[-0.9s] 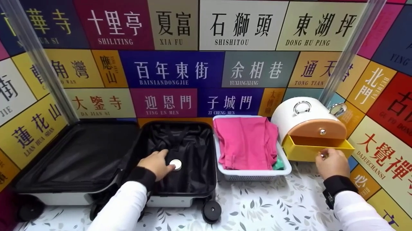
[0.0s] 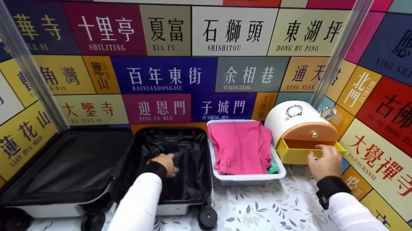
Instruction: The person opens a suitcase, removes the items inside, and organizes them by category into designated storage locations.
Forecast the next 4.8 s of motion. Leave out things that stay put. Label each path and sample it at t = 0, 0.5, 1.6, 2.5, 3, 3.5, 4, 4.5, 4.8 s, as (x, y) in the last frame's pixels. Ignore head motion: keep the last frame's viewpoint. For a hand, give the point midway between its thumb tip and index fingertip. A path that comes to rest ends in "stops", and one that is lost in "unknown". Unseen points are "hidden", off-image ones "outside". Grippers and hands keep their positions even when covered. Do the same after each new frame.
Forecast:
small round white jar: (172, 170) (173, 169) (178, 152) (208, 151) (214, 152) (285, 134) (305, 145) (304, 146) (303, 148)
left hand: (180, 159) (179, 177) (182, 151) (213, 146) (213, 146) (183, 153) (176, 156) (175, 159) unknown
right hand: (316, 146) (316, 146) (274, 138) (213, 149) (221, 148) (289, 132) (310, 141) (310, 142) (309, 144)

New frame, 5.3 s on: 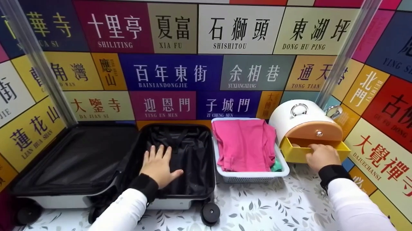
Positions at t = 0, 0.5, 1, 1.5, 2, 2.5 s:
right hand: (312, 146) (319, 147) (312, 151) (303, 152) (303, 151) (293, 143)

